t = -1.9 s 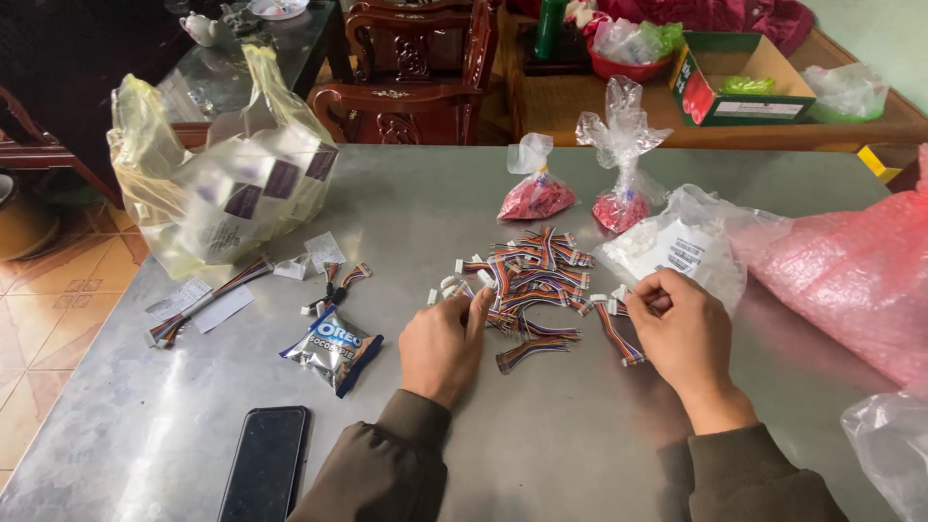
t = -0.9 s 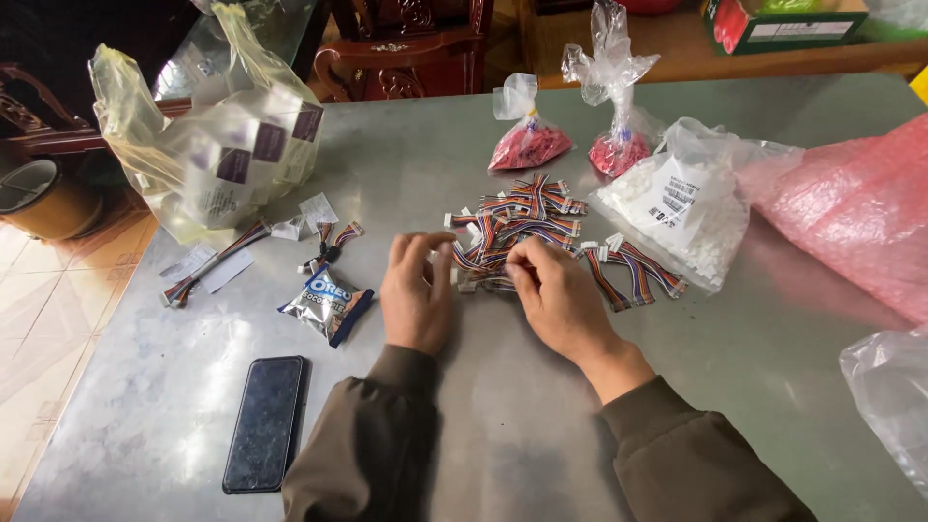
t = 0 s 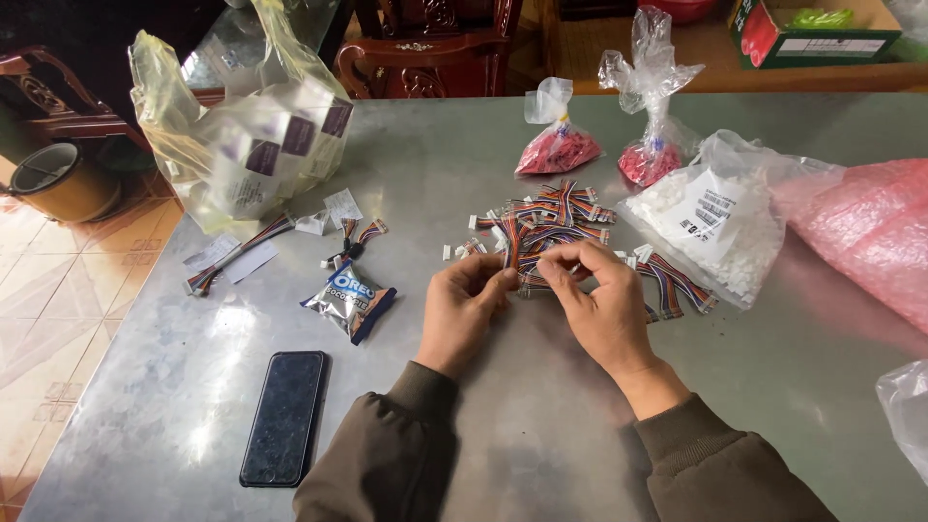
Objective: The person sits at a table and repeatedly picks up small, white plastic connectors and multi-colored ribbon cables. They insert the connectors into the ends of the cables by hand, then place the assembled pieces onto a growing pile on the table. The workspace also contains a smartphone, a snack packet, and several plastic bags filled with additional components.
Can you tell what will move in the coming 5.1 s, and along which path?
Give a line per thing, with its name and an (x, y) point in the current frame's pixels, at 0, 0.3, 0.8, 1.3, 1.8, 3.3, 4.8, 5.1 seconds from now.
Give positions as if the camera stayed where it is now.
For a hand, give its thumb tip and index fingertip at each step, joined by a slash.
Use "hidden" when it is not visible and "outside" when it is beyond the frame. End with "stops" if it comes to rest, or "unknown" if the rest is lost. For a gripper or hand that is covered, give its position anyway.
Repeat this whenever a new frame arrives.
multi-colored ribbon cable: (513, 261) (538, 269) (542, 261) (559, 265) (564, 256) (552, 267) stops
small white plastic connector: hidden hidden hidden (490, 291) hidden (515, 267) (522, 274) (525, 275)
left hand: (514, 273)/(515, 266) (527, 286)/(532, 283) (517, 276)/(527, 283) (469, 272)/(476, 265) (494, 296)/(484, 290) (513, 269)/(520, 257) (527, 280)/(532, 264) (524, 282)/(529, 260)
right hand: (540, 262)/(543, 260) (534, 266)/(541, 275) (538, 263)/(543, 280) (551, 251)/(553, 256) (555, 267)/(557, 265) (534, 282)/(538, 275) (536, 280)/(544, 278) (536, 286)/(544, 282)

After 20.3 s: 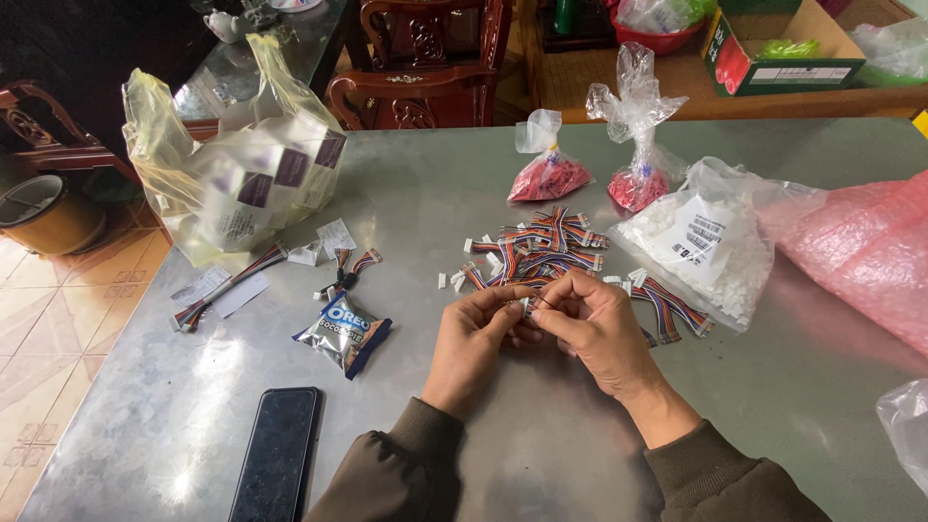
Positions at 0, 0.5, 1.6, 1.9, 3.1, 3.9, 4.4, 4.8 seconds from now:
multi-colored ribbon cable: (538, 303) (536, 307) (533, 309) (531, 307) (654, 300) stops
multi-colored ribbon cable: hidden hidden hidden hidden (541, 320) (525, 291) (524, 286) (536, 286)
left hand: (524, 305)/(537, 291) (524, 308)/(537, 292) (518, 306)/(533, 291) (518, 311)/(533, 296) (494, 314)/(503, 298) (522, 294)/(536, 311) (531, 311)/(538, 309) (525, 302)/(533, 315)
right hand: (534, 318)/(546, 316) (541, 305)/(545, 299) (533, 312)/(540, 312) (533, 315)/(535, 313) (550, 330)/(562, 327) (556, 293)/(553, 295) (542, 300)/(543, 302) (549, 288)/(552, 309)

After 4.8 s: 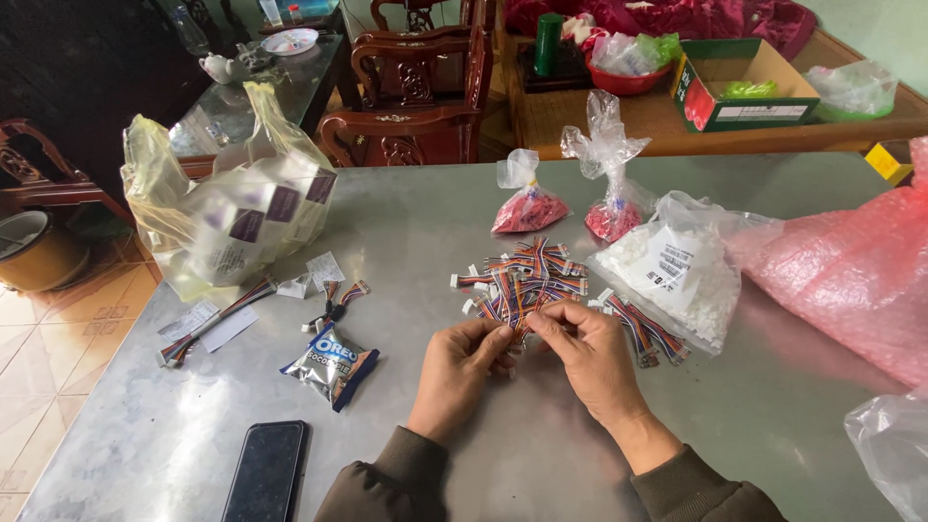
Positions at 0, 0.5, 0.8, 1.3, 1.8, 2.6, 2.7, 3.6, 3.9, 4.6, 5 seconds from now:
multi-colored ribbon cable: (519, 313) (555, 311) (563, 317) (556, 309) (543, 319) (541, 325) stops
small white plastic connector: hidden hidden (498, 368) (497, 345) (495, 320) (501, 321) (500, 321) hidden hidden (511, 328) (512, 328)
left hand: (509, 329)/(517, 341) (506, 352)/(494, 354) (518, 371)/(504, 366) (513, 337)/(505, 332) (496, 321)/(500, 313) (501, 325)/(504, 315) (501, 326)/(503, 316) (507, 326)/(510, 322) (510, 328)/(513, 325) (510, 339)/(516, 314) (509, 339)/(515, 314)
right hand: (531, 315)/(535, 335) (548, 299)/(546, 307) (552, 302)/(551, 310) (537, 320)/(538, 318) (521, 328)/(526, 322) (517, 335)/(517, 328) (514, 336)/(516, 329) (520, 331)/(518, 332) (518, 338)/(525, 330) (527, 343)/(538, 338) (528, 344)/(539, 341)

